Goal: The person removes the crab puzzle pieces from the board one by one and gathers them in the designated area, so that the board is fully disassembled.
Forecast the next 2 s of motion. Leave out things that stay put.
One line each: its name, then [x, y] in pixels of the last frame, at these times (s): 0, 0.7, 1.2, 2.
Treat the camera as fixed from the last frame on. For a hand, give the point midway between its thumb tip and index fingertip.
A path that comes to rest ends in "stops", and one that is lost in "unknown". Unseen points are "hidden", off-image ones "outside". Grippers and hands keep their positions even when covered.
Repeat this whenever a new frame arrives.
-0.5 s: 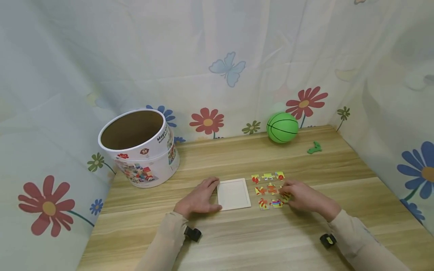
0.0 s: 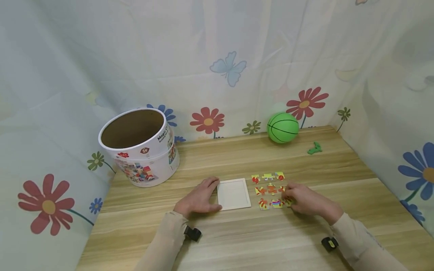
right hand: [280, 200] [280, 201] [279, 198] [267, 178]

